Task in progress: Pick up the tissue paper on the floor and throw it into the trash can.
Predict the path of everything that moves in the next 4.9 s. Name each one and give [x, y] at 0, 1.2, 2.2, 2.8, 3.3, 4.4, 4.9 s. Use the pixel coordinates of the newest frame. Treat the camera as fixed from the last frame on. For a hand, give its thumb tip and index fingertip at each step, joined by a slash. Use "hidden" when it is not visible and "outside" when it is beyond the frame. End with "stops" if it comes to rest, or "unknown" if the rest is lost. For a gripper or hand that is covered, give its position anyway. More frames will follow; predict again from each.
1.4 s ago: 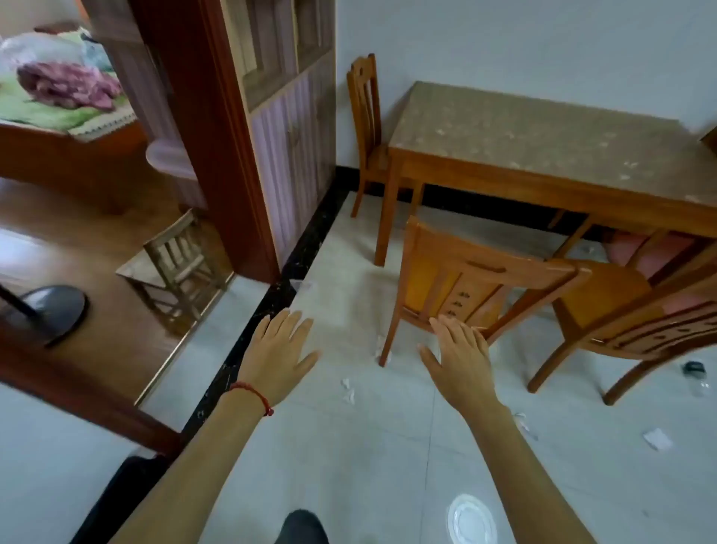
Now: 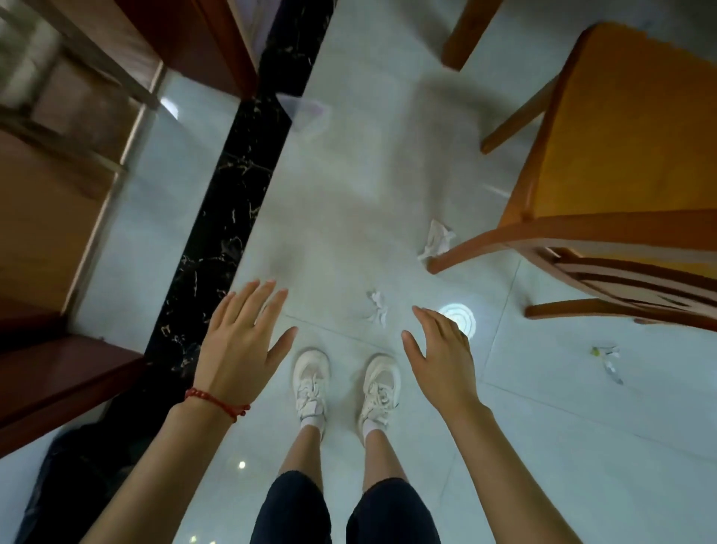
small twisted white tissue: [376, 306] [364, 307] [400, 217] [381, 202] [397, 232] [395, 238] [384, 216]
crumpled white tissue: [436, 240] [436, 240] [436, 240] [436, 240] [436, 240] [421, 224] [388, 190]
left hand: [301, 316]/[279, 297] [327, 306]/[318, 294] [354, 189]/[349, 177] [362, 133]/[367, 129] [416, 198]/[429, 190] [401, 207]/[405, 206] [374, 181]/[382, 169]
right hand: [405, 330]/[415, 306] [372, 292]/[374, 292] [415, 201]/[421, 199] [407, 192]/[406, 193] [418, 231]/[421, 228] [413, 236]/[416, 237] [402, 213]/[403, 212]

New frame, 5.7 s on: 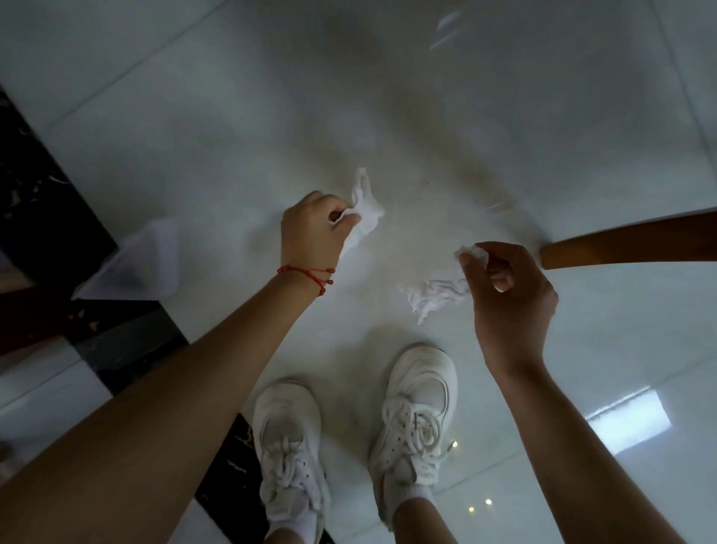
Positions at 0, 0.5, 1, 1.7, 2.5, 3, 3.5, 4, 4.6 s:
small twisted white tissue: [439, 293] [455, 311] hidden hidden hidden hidden hidden hidden outside
crumpled white tissue: [362, 210] [283, 149] hidden hidden hidden hidden hidden hidden outside
left hand: [352, 211]/[343, 215] [190, 204]/[163, 212] unknown
right hand: [466, 249]/[470, 251] [604, 282]/[614, 282] unknown

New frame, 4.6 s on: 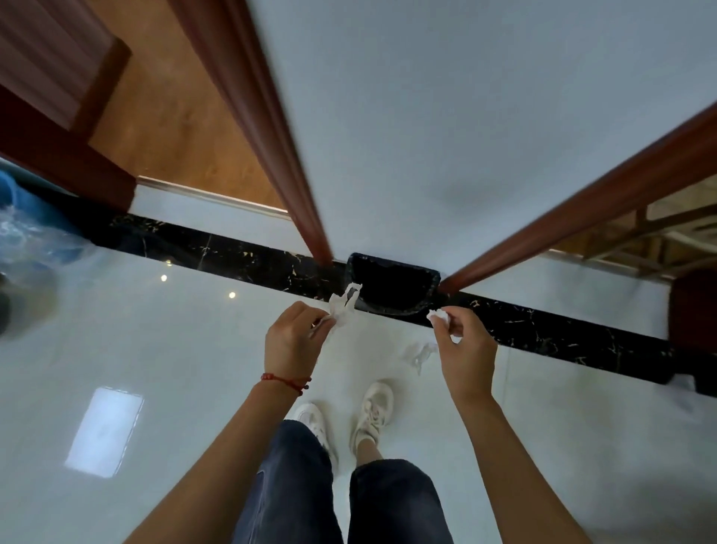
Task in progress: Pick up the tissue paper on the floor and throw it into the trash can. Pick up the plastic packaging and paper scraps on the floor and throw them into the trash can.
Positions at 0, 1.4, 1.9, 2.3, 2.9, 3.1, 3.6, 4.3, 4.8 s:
small twisted white tissue: [422, 354] [405, 317] [393, 289] [402, 295] [402, 295] hidden hidden hidden hidden
crumpled white tissue: [343, 303] [392, 295] [392, 295] [392, 295] [392, 295] hidden hidden hidden hidden
left hand: [329, 327]/[324, 325] [370, 286]/[367, 274] [359, 295]/[354, 282] [361, 293]/[357, 273] [445, 311]/[425, 291] [516, 359]/[478, 330] outside outside outside
right hand: [434, 316]/[438, 312] [412, 289]/[414, 289] [396, 273]/[407, 268] [408, 297]/[428, 284] [499, 384]/[536, 380] [567, 463]/[609, 469] outside outside outside

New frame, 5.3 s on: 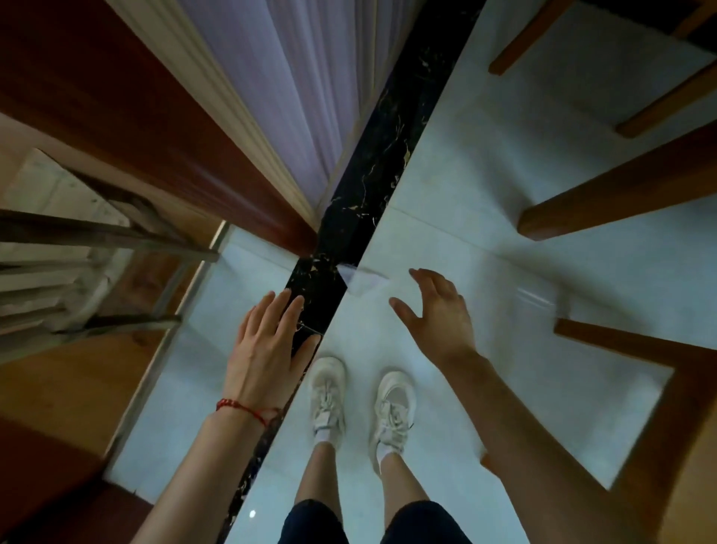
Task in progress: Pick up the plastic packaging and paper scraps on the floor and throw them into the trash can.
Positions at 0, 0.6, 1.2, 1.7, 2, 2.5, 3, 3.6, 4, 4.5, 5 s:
clear plastic bag: [361, 278] [349, 274] [363, 278] [380, 277] [413, 285] [495, 367] outside outside outside outside outside
left hand: [313, 338]/[297, 299] [308, 316]/[297, 299] [315, 314]/[305, 302] [320, 314]/[311, 294] [329, 316]/[317, 292] [358, 368]/[348, 316] outside/[317, 447] unknown
right hand: [394, 298]/[413, 270] [343, 282]/[357, 263] [353, 285]/[366, 272] [366, 284]/[382, 275] [397, 291]/[418, 281] [470, 379]/[511, 368] outside outside outside unknown

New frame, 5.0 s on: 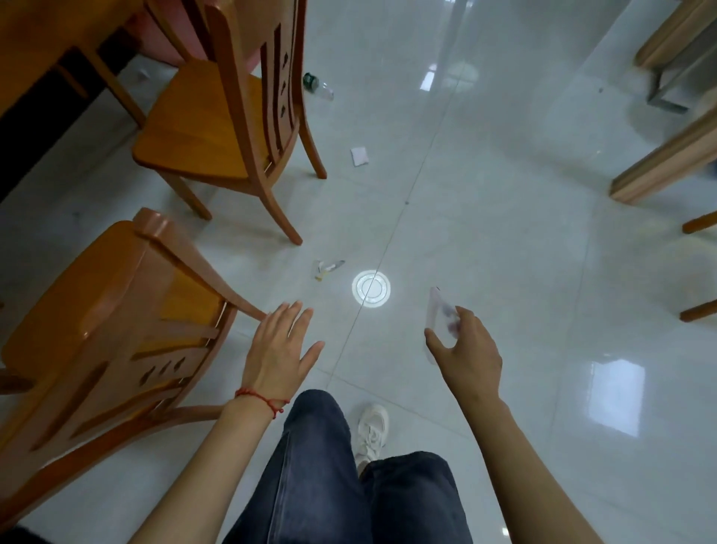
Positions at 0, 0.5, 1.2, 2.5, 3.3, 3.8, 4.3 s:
clear plastic bag: [443, 321] [417, 219] [382, 219] [369, 259] [368, 201] [361, 141] [337, 103]
torn printed white wrapper: [327, 268] [327, 268] [327, 268] [329, 260] [328, 205] [307, 152] [255, 149]
left hand: [328, 327]/[305, 326] [323, 237]/[311, 218] [327, 250]/[318, 243] [328, 264]/[324, 266] [328, 217]/[322, 216] [310, 170]/[301, 164] [265, 169]/[248, 165]
right hand: [429, 327]/[451, 308] [407, 224]/[422, 211] [378, 226]/[385, 217] [364, 265]/[370, 255] [363, 210]/[370, 198] [356, 151]/[361, 136] [334, 116]/[336, 95]

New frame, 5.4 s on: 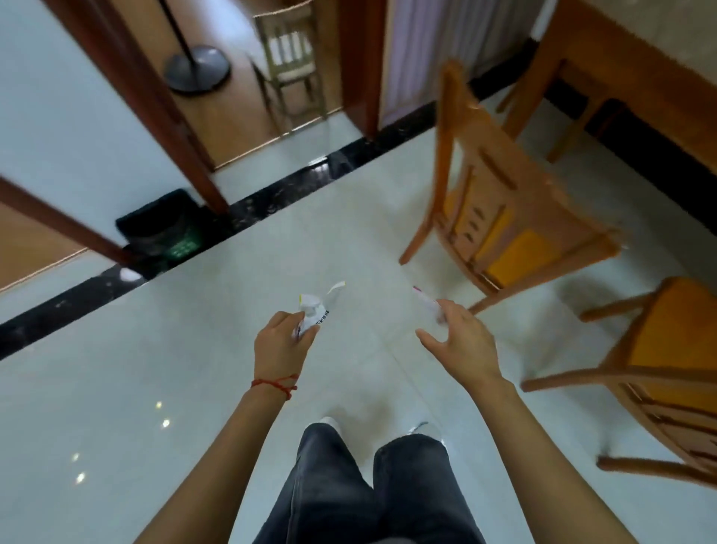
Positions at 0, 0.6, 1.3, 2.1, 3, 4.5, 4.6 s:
clear plastic bag: [429, 305] [251, 227] [140, 138] [131, 165] [169, 200] hidden hidden
torn printed white wrapper: [318, 307] [161, 275] [65, 183] [99, 192] [154, 217] [99, 158] [99, 158]
left hand: [313, 330]/[306, 329] [163, 295]/[151, 299] [63, 194]/[48, 193] [100, 202]/[90, 198] [148, 215]/[138, 211] [81, 174]/[82, 195] [76, 166]/[78, 186]
right hand: [416, 324]/[434, 300] [247, 241]/[252, 217] [136, 148]/[143, 130] [127, 170]/[134, 160] [166, 207]/[169, 197] [136, 172]/[146, 161] [132, 155]/[152, 153]

